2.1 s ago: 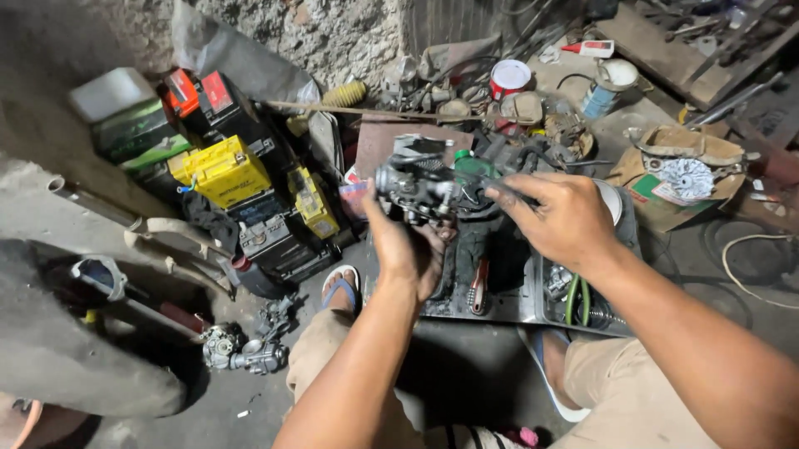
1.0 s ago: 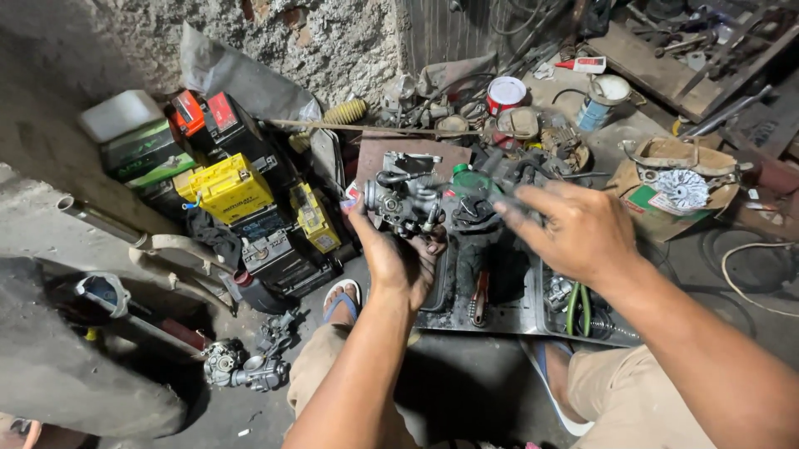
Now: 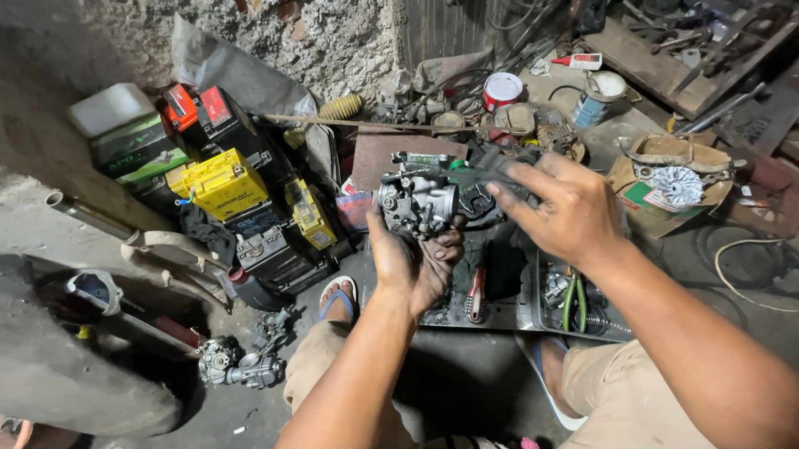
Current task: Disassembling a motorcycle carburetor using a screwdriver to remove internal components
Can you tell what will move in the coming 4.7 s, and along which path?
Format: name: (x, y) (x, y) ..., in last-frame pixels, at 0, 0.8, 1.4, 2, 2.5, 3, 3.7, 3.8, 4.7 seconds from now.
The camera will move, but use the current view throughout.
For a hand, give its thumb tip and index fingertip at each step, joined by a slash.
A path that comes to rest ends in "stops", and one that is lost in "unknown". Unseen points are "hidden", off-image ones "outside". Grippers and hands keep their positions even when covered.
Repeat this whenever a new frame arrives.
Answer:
metal motorcycle carburetor: (417, 200) (408, 200) (417, 198) (403, 196) (425, 204) (407, 198) (397, 199) (398, 197) (409, 201)
small wire brush: (481, 176) (478, 185) (482, 190) (474, 204) (472, 195) (477, 201) (477, 212) (478, 207) (460, 216)
left hand: (375, 195)/(445, 205) (365, 193)/(434, 203) (369, 180)/(427, 196) (355, 184)/(419, 191) (380, 193)/(425, 198) (361, 192)/(408, 193) (352, 187)/(402, 194) (351, 187)/(404, 194) (356, 182)/(414, 228)
right hand: (491, 192)/(507, 180) (498, 202)/(517, 190) (494, 204)/(504, 195) (498, 215)/(512, 206) (495, 213)/(499, 205) (500, 215)/(503, 206) (502, 223)/(503, 214) (502, 222)/(506, 207) (486, 244)/(487, 224)

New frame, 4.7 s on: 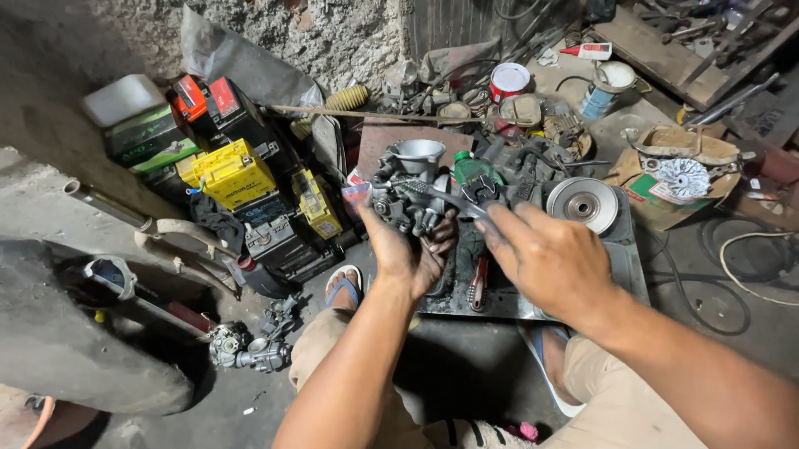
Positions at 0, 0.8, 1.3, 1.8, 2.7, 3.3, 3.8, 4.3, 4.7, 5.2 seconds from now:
metal motorcycle carburetor: (412, 191) (392, 186) (388, 185) (389, 182) (411, 186) (388, 172) (439, 177) (434, 173) (416, 176) (421, 175)
small wire brush: (462, 206) (455, 209) (447, 219) (482, 189) (460, 201) (516, 164) (509, 165) (512, 166) (510, 167) (494, 176)
left hand: (361, 172)/(417, 217) (347, 179)/(406, 188) (344, 179)/(403, 189) (346, 179)/(399, 179) (357, 175)/(415, 179) (354, 175)/(382, 166) (429, 193)/(416, 194) (447, 196)/(409, 188) (444, 191)/(384, 180) (452, 214)/(376, 169)
right hand: (486, 233)/(488, 214) (488, 238)/(484, 222) (479, 250)/(479, 236) (520, 206)/(513, 199) (483, 228)/(479, 212) (541, 190)/(540, 171) (540, 181)/(544, 178) (537, 181)/(540, 170) (537, 180)/(542, 174) (520, 198)/(527, 185)

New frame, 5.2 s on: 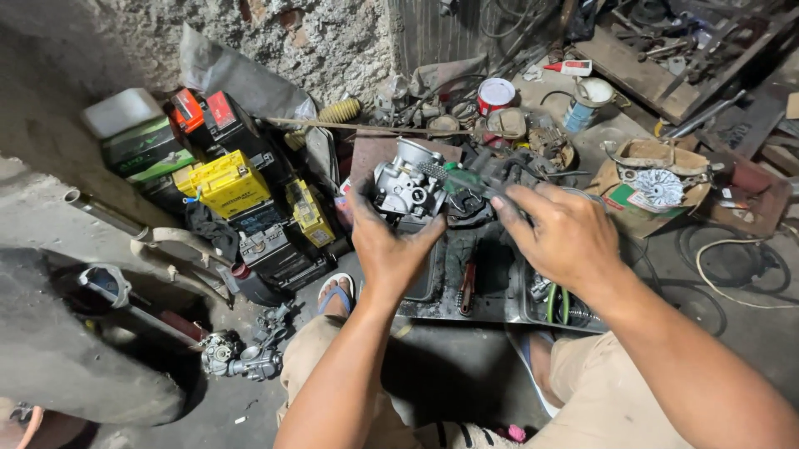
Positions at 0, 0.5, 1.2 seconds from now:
metal motorcycle carburetor: (409, 185) (418, 187) (425, 180)
small wire brush: (477, 186) (479, 182) (499, 172)
left hand: (439, 221)/(368, 179) (446, 227)/(390, 171) (437, 213)/(445, 177)
right hand: (501, 206)/(507, 195) (506, 202)/(510, 195) (527, 196)/(529, 191)

